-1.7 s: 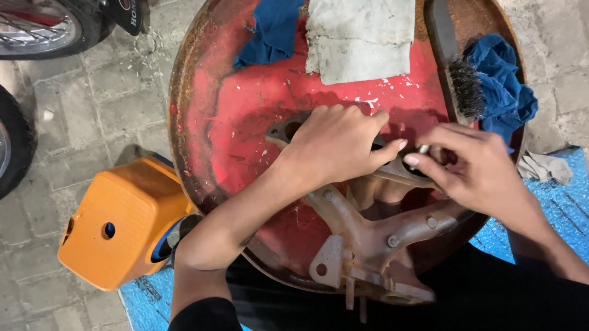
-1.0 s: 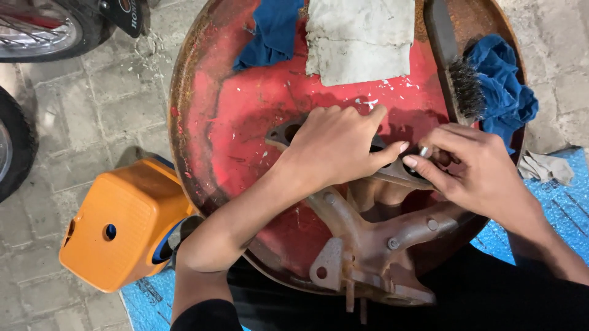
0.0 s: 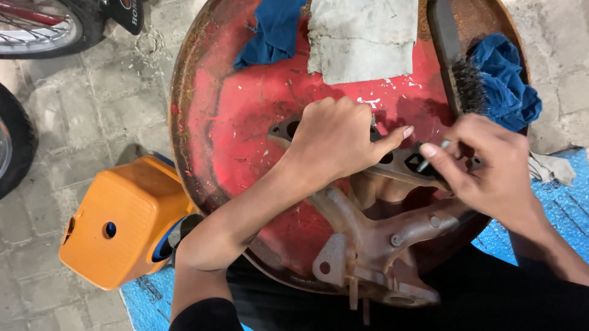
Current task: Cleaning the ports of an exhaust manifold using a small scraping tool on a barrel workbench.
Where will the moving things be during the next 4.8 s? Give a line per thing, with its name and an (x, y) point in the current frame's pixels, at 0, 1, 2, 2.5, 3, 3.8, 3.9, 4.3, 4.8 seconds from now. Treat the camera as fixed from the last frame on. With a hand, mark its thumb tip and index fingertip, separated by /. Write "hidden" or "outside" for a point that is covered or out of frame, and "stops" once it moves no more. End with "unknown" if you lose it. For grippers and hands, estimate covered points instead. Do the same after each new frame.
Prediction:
thin metal scraping tool: (433, 156) (427, 151) (425, 157) (421, 154) (411, 156) (411, 154) (411, 154) (421, 149) (422, 150)
right hand: (424, 146)/(451, 161) (410, 155)/(438, 161) (416, 153)/(431, 151) (412, 155)/(429, 156) (412, 155)/(409, 147) (411, 160)/(410, 142) (411, 160)/(412, 141) (411, 157)/(420, 139) (413, 155)/(430, 151)

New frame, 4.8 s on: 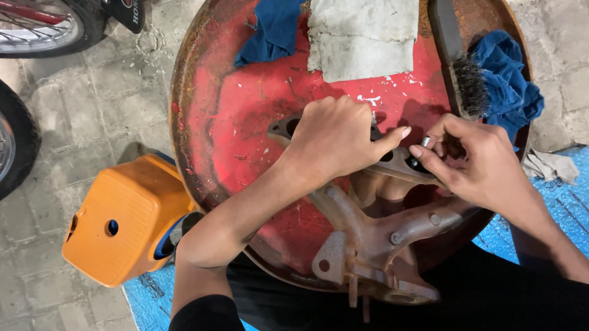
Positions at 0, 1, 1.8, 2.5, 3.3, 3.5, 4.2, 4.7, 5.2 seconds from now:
thin metal scraping tool: (422, 148) (441, 144) (440, 138) (434, 147) (430, 151) (436, 150) (428, 147) stops
left hand: (404, 132)/(352, 139) (419, 142)/(347, 143) (416, 137)/(349, 139) (414, 136)/(348, 141) (411, 135)/(349, 141) (413, 136)/(348, 141) (407, 133)/(351, 138) stops
right hand: (413, 153)/(430, 148) (439, 144)/(456, 128) (431, 148)/(469, 102) (429, 157)/(458, 126) (412, 166)/(432, 143) (415, 164)/(438, 147) (412, 161)/(414, 141) stops

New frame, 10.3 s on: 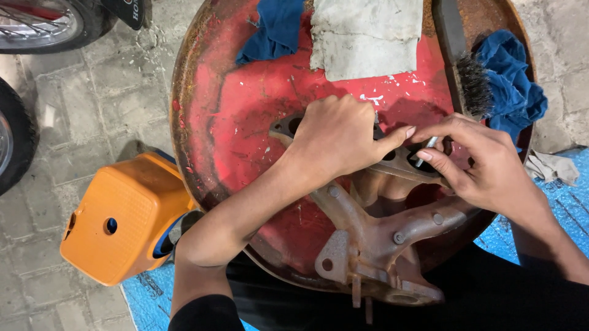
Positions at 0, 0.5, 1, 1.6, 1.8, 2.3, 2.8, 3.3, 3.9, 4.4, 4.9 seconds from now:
thin metal scraping tool: (427, 151) (427, 150) (427, 150) (448, 144) (433, 153) (439, 149) (438, 148) (428, 151) (437, 146) stops
right hand: (418, 157)/(416, 137) (417, 157)/(415, 138) (416, 157)/(417, 139) (445, 133)/(460, 124) (421, 155)/(426, 145) (427, 151)/(440, 135) (424, 156)/(435, 137) (417, 162)/(415, 142) (429, 145)/(440, 129) (421, 153)/(430, 138) (422, 151)/(431, 138)

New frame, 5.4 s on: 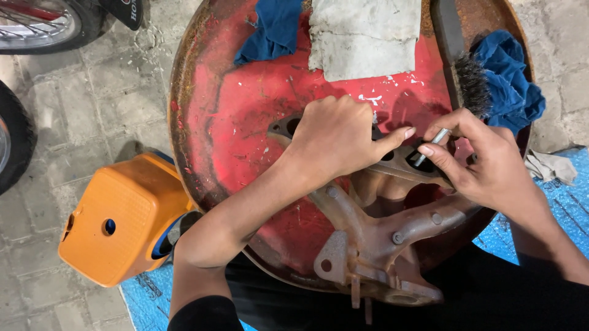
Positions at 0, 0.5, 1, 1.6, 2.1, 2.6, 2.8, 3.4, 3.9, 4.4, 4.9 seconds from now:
thin metal scraping tool: (432, 146) (432, 146) (433, 146) (434, 146) (427, 149) (427, 148) (426, 148) (439, 147) (447, 148) (438, 158) (428, 161)
right hand: (422, 151)/(431, 139) (421, 151)/(431, 139) (422, 149)/(432, 141) (418, 156)/(429, 140) (412, 158)/(417, 144) (413, 157)/(417, 145) (415, 155)/(420, 141) (433, 147)/(442, 133) (451, 148)/(455, 128) (435, 162)/(432, 150) (418, 169)/(416, 156)

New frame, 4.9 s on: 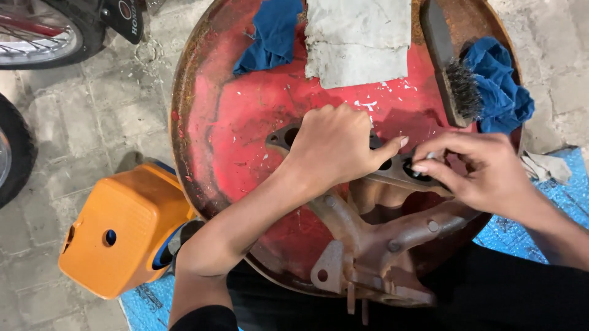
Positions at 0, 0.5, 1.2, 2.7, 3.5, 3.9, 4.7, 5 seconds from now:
thin metal scraping tool: (424, 163) (432, 159) (426, 161) (438, 161) (439, 159) (437, 161) stops
right hand: (415, 171)/(413, 158) (434, 155)/(433, 148) (419, 166)/(424, 149) (433, 167)/(444, 148) (436, 166)/(445, 150) (432, 164)/(438, 149) (427, 164)/(439, 152) (418, 169)/(428, 154)

